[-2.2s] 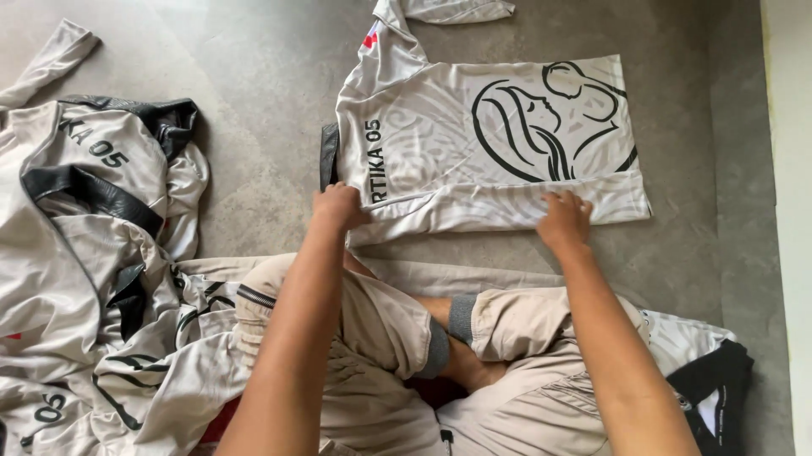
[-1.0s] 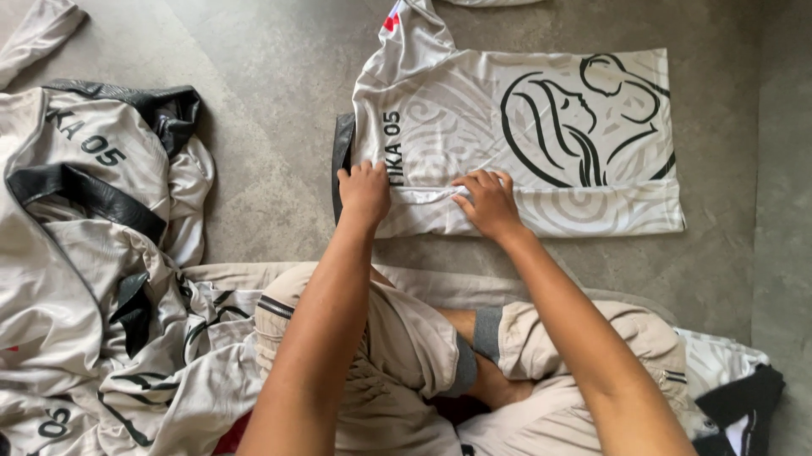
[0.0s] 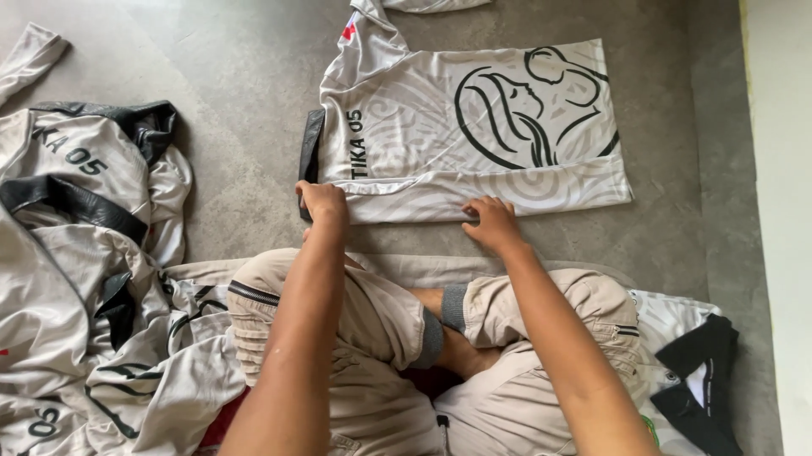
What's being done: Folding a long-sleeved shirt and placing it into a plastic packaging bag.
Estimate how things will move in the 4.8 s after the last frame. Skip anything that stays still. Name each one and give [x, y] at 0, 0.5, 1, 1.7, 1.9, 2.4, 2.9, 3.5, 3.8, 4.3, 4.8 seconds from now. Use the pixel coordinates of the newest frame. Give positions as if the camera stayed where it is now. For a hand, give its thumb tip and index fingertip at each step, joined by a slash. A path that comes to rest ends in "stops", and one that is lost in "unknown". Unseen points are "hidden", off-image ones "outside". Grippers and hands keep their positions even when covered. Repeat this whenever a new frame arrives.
white printed long-sleeved shirt: [469, 134] [470, 140] [461, 141] [441, 150] [441, 150] [444, 149] [442, 147] [447, 147] [445, 148] [440, 151] [438, 148]
left hand: [327, 206]/[325, 205] [447, 225]/[463, 204] [450, 230]/[437, 211] [443, 202]/[442, 194] [450, 201]/[446, 195] [447, 196]/[445, 196] [449, 192]/[448, 182] [478, 226]/[472, 189] [478, 230]/[470, 190] [474, 231]/[478, 191] [482, 231]/[485, 196]
right hand: [465, 227]/[465, 212] [524, 228]/[526, 203] [518, 219]/[505, 203] [575, 197]/[582, 187] [574, 200]/[583, 193] [577, 198]/[580, 196] [583, 191]/[593, 184] [514, 219]/[514, 202] [503, 227]/[500, 206] [590, 198]/[601, 194] [585, 197]/[586, 196]

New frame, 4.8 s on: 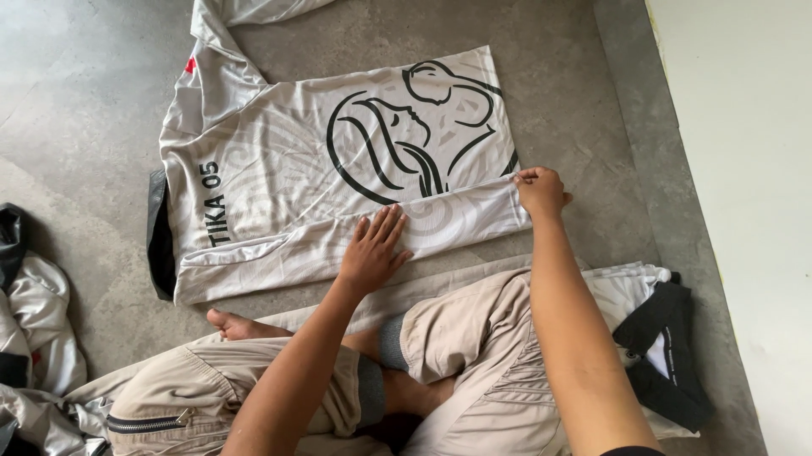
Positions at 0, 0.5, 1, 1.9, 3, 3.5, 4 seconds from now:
white printed long-sleeved shirt: [343, 170] [341, 173] [353, 179] [385, 181] [362, 183] [369, 170] [369, 190]
left hand: [410, 255]/[405, 215] [409, 255]/[404, 216] [319, 231]/[316, 218] [253, 255]/[249, 241] [348, 251]/[345, 231] [356, 262]/[354, 257] [333, 268]/[331, 265]
right hand: [518, 181]/[519, 179] [420, 234]/[418, 216] [414, 236]/[416, 230] [418, 235]/[415, 217] [377, 227]/[377, 207] [425, 244]/[426, 235] [412, 282]/[410, 262]

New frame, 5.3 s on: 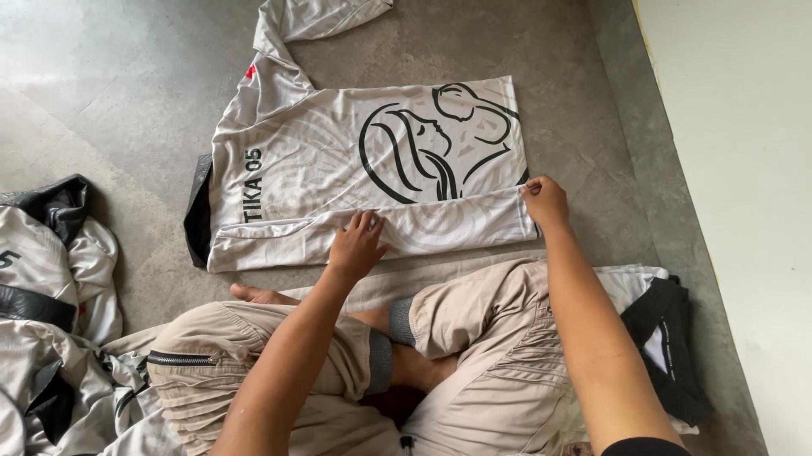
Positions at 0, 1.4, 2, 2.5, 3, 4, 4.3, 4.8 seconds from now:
white printed long-sleeved shirt: [368, 174] [376, 176] [379, 185] [377, 189] [369, 184] [365, 184] [359, 186] [368, 189]
left hand: [386, 247]/[380, 220] [367, 241]/[348, 212] [320, 174]/[294, 155] [311, 155]/[283, 131] stops
right hand: [524, 192]/[528, 189] [451, 250]/[455, 238] [398, 183]/[401, 177] [285, 90]/[304, 64] [302, 26]/[304, 31] [394, 5]/[384, 14] [411, 38]/[399, 36] [350, 154]/[376, 117]

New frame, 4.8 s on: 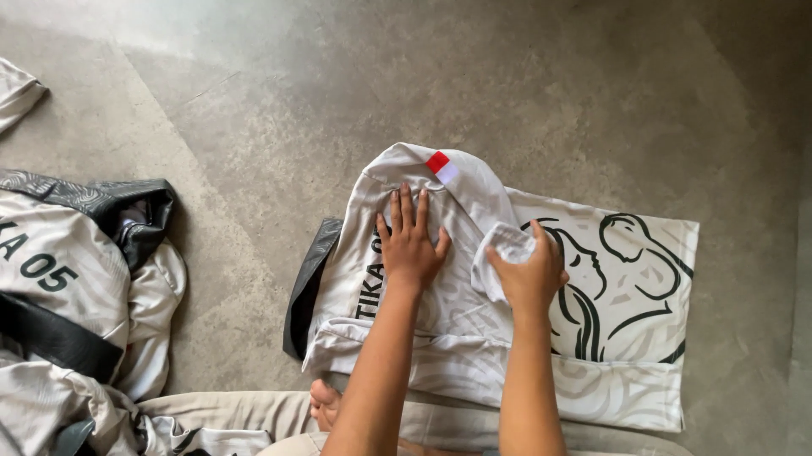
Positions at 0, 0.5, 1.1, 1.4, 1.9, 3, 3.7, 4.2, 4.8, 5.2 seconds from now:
white printed long-sleeved shirt: [495, 301] [497, 298] [503, 301] [487, 287] [484, 295] [493, 287] [488, 308] [491, 294] [502, 306] [503, 318]
left hand: [443, 231]/[423, 191] [441, 231]/[421, 191] [414, 234]/[406, 219] [389, 212]/[394, 199] [385, 205]/[373, 180] [377, 226]/[365, 190] [406, 300]/[400, 288] [417, 306]/[394, 299] [409, 318]/[388, 305] [430, 349]/[399, 300]
right hand: [486, 251]/[531, 219] [528, 228]/[526, 214] [498, 239]/[491, 231] [515, 214]/[527, 195] [554, 223]/[583, 200] [456, 302]/[461, 290] [418, 406]/[423, 367] [432, 361]/[425, 346] [446, 402]/[440, 377] [441, 398]/[437, 366]

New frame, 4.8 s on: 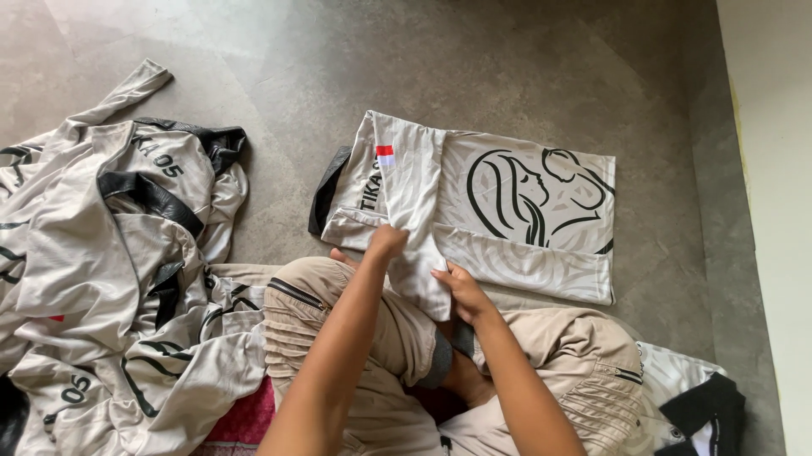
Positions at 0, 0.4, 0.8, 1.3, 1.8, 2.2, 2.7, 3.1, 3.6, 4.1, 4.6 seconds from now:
white printed long-sleeved shirt: [469, 210] [467, 207] [468, 207] [467, 209] [468, 219] [463, 230] [462, 228] [454, 227] [459, 226] [472, 214] [475, 202]
left hand: [406, 234]/[391, 235] [418, 233]/[396, 209] [429, 247]/[408, 227] [423, 224]/[424, 221] [419, 230]/[418, 227] [391, 233]/[398, 231] [441, 260]/[439, 251] [442, 252]/[442, 247] [443, 267]/[444, 263] [446, 265]/[444, 260] [450, 251]/[445, 252]
right hand: [433, 274]/[429, 264] [429, 268]/[426, 254] [442, 261]/[445, 258] [415, 262]/[449, 222] [419, 254]/[418, 238] [424, 243]/[426, 238] [444, 251]/[447, 247] [448, 250]/[447, 247] [449, 271]/[451, 266] [456, 267]/[454, 264] [464, 242]/[462, 244]

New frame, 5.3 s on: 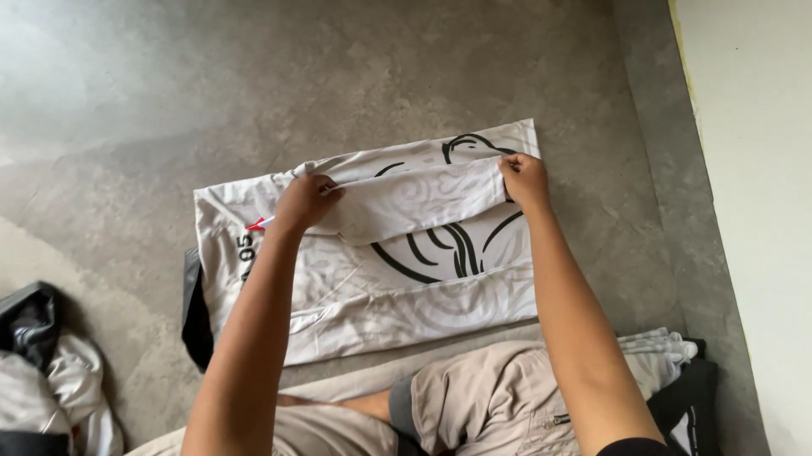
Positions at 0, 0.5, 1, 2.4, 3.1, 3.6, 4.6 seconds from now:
white printed long-sleeved shirt: [368, 251] [368, 245] [374, 241] [364, 245] [363, 231] [369, 243] [389, 288]
left hand: [340, 193]/[335, 189] [341, 177]/[338, 177] [341, 147]/[341, 141] [330, 160]/[327, 161] [331, 169]/[309, 134] [318, 168]/[301, 137] [344, 299]/[331, 281]
right hand: [504, 161]/[504, 162] [531, 111]/[530, 111] [504, 113]/[509, 101] [490, 147]/[504, 136] [472, 139]/[488, 105] [476, 141]/[470, 116] [500, 280]/[498, 253]

